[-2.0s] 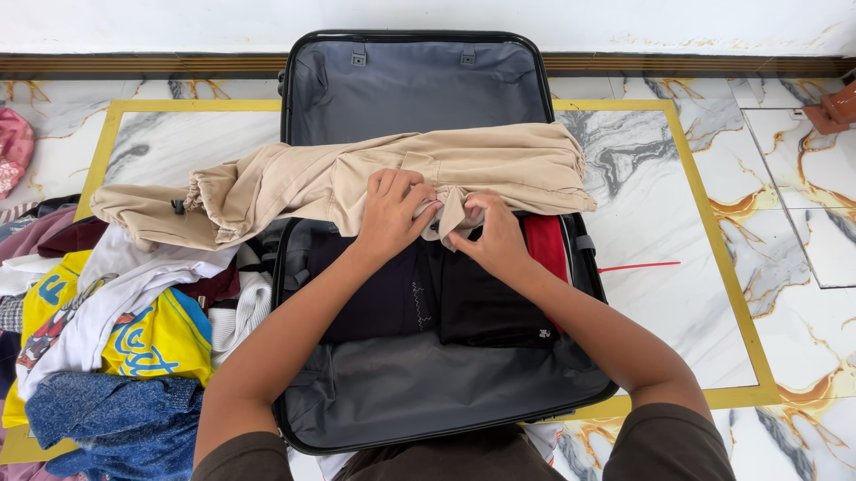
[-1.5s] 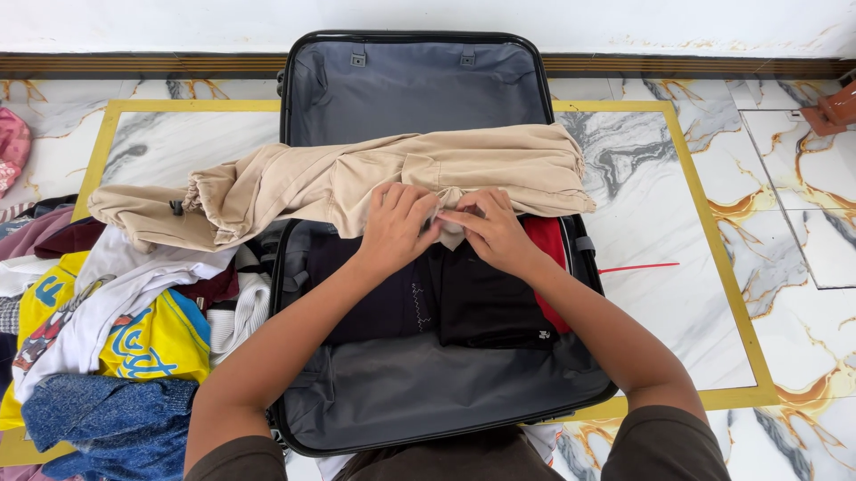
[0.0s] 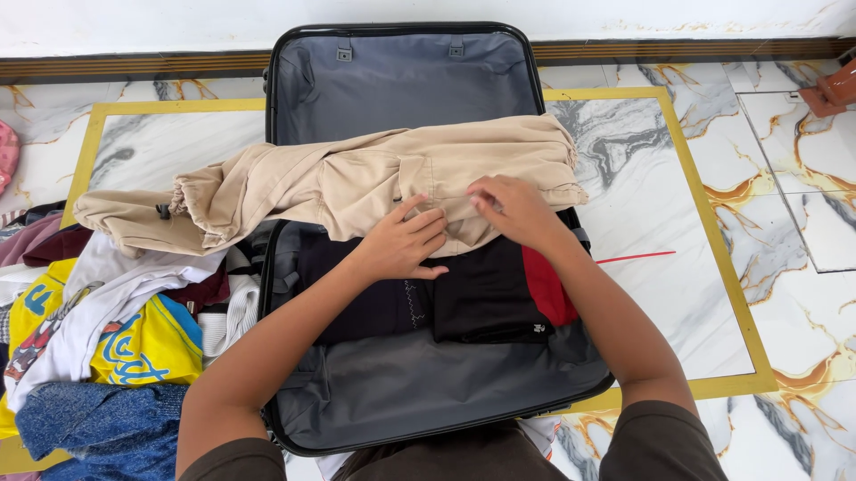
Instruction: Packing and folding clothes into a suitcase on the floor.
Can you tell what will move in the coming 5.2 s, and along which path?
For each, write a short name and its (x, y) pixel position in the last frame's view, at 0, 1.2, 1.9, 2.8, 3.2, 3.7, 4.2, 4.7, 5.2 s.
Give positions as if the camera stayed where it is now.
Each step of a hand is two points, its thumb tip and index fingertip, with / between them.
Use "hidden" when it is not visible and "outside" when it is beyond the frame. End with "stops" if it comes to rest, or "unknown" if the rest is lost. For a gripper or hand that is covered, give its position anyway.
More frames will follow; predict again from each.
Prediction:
beige cargo pants: (354, 179) (351, 180) (370, 194) (376, 186) (373, 186) (372, 185) (372, 183) (422, 188) (347, 174)
left hand: (444, 263)/(438, 235) (427, 199)/(421, 201) (483, 263)/(478, 220) (447, 213)/(452, 207) (466, 244)/(451, 222) (460, 232)/(450, 220) (458, 241)/(450, 222) (431, 203)/(432, 185) (327, 149)/(324, 134)
right hand: (474, 200)/(471, 191) (500, 198)/(500, 189) (591, 184)/(594, 175) (622, 150)/(621, 156) (586, 193)/(573, 187) (584, 198)/(585, 186) (592, 189)/(578, 179) (656, 147)/(658, 168) (580, 159)/(573, 132)

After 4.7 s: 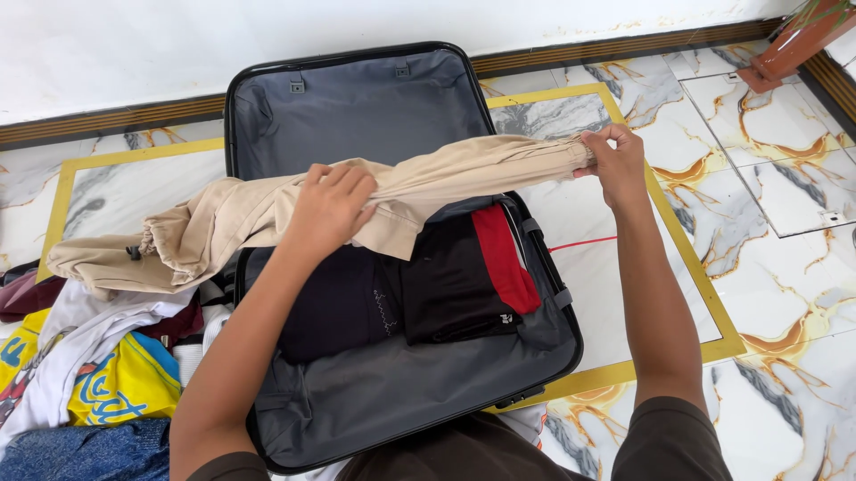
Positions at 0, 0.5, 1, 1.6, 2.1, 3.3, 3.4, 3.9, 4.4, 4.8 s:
beige cargo pants: (368, 198) (286, 192) (217, 226) (221, 220) (241, 213) (235, 219) stops
left hand: (375, 210)/(372, 192) (264, 171)/(258, 157) (180, 225)/(173, 220) (328, 225)/(308, 203) (399, 197)/(385, 180) (387, 220)/(375, 201) (390, 220)/(378, 201) (377, 214)/(366, 197) (346, 198)/(345, 174) (335, 193)/(327, 176)
right hand: (585, 131)/(591, 150) (508, 151)/(497, 127) (411, 171)/(403, 157) (407, 157)/(403, 153) (415, 154)/(415, 158) (403, 209)/(399, 183) (411, 197)/(400, 181) (397, 224)/(392, 183) (399, 218)/(396, 168) (394, 220)/(393, 196)

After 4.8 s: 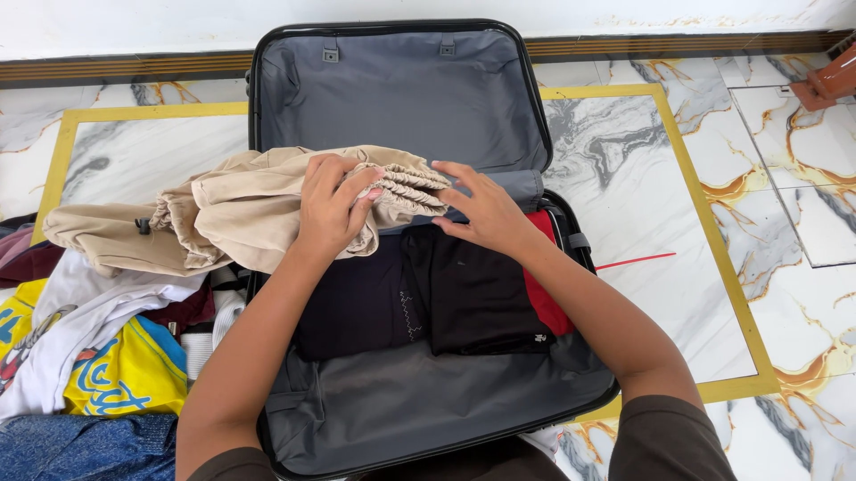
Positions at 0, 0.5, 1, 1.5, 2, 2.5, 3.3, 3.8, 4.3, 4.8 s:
beige cargo pants: (267, 203) (264, 205) (267, 203) (267, 201) (271, 203) (274, 205) (275, 206) (273, 209) (283, 205) (322, 198)
left hand: (381, 188)/(377, 169) (390, 205)/(385, 187) (409, 248)/(396, 196) (403, 215)/(404, 187) (397, 211)/(393, 171) (412, 226)/(412, 204) (410, 222)/(394, 199) (426, 242)/(434, 203) (401, 210)/(398, 190) (420, 222)/(407, 203)
right hand: (436, 221)/(441, 196) (447, 223)/(450, 200) (451, 216)/(458, 203) (451, 215)/(457, 196) (466, 212)/(481, 194) (453, 223)/(467, 206) (471, 203)/(487, 190) (444, 234)/(435, 198) (497, 170)/(494, 153) (569, 119)/(574, 102)

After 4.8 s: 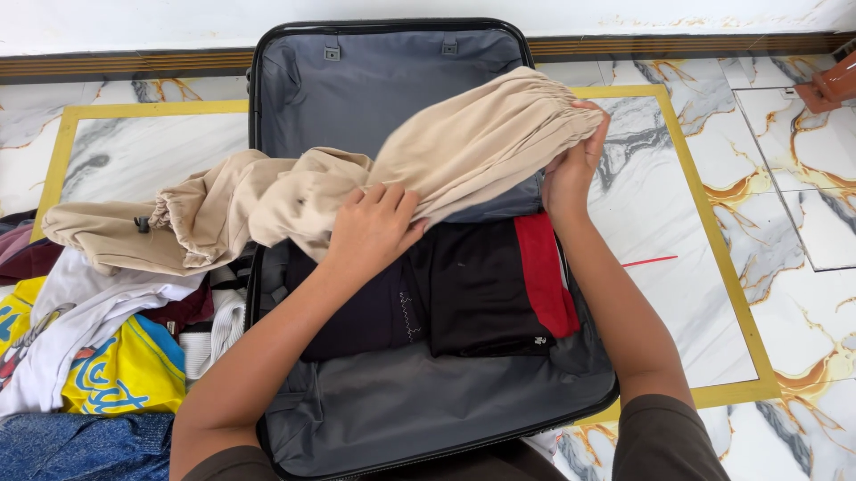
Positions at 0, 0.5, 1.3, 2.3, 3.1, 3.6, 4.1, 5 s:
beige cargo pants: (325, 198) (391, 178) (449, 198) (385, 208) (409, 193) (392, 208) (401, 204) (400, 203)
left hand: (422, 222)/(409, 203) (428, 217)/(421, 185) (377, 187)/(363, 165) (227, 160)/(233, 131) (142, 240)/(136, 217) (146, 265)/(106, 247) (151, 204)/(142, 171) (125, 163)/(120, 148)
right hand: (570, 120)/(576, 104) (728, 141)/(715, 130) (835, 185)/(813, 163) (447, 91)/(461, 46) (259, 193)/(256, 181) (241, 122)/(241, 129) (208, 202)/(198, 187) (214, 148)/(207, 147)

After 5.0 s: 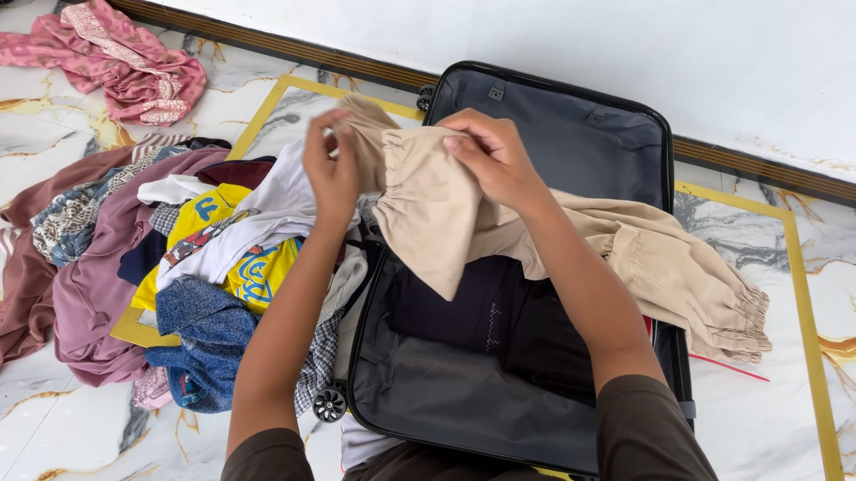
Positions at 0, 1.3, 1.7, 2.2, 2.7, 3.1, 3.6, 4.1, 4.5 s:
beige cargo pants: (562, 234) (565, 242) (567, 246) (573, 247) (524, 244) (525, 214) (555, 240) (568, 235) (565, 238)
left hand: (353, 127)/(353, 116) (399, 195)/(396, 191) (402, 153)/(395, 153) (416, 228)/(396, 169) (311, 110)/(300, 93) (324, 90)/(311, 82) (362, 152)/(330, 163) (397, 115)/(392, 87) (455, 161)/(454, 129)
right hand: (444, 138)/(435, 136) (417, 264)/(412, 259) (415, 291)/(407, 287) (424, 166)/(425, 159) (471, 210)/(469, 167) (527, 131)/(526, 129) (478, 178)/(480, 169) (484, 149)/(490, 131) (640, 135)/(585, 115)

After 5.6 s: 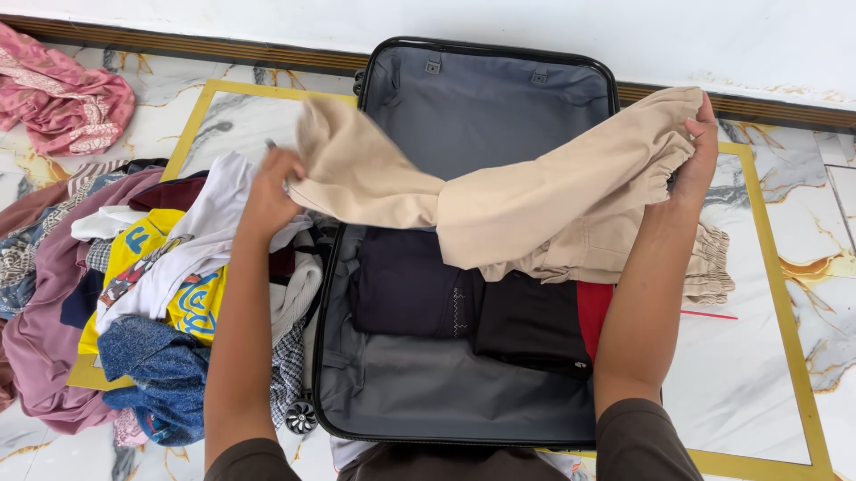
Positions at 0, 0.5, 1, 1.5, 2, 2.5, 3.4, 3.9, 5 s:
beige cargo pants: (522, 214) (523, 215) (522, 221) (523, 218) (508, 210) (489, 224) (522, 206) (567, 198) (573, 204)
left hand: (310, 180)/(288, 172) (246, 130)/(252, 149) (340, 167)/(333, 188) (333, 162)/(297, 160) (259, 135)/(245, 115) (333, 147)/(315, 105) (544, 89)/outside (505, 98)/(491, 80) (508, 145)/(492, 96)
right hand: (692, 120)/(697, 83) (686, 118)/(682, 80) (646, 122)/(644, 85) (647, 119)/(642, 81) (673, 95)/(672, 59) (533, 100)/(550, 66) (548, 65)/(576, 7) (532, 93)/(542, 50) (518, 97)/(526, 63)

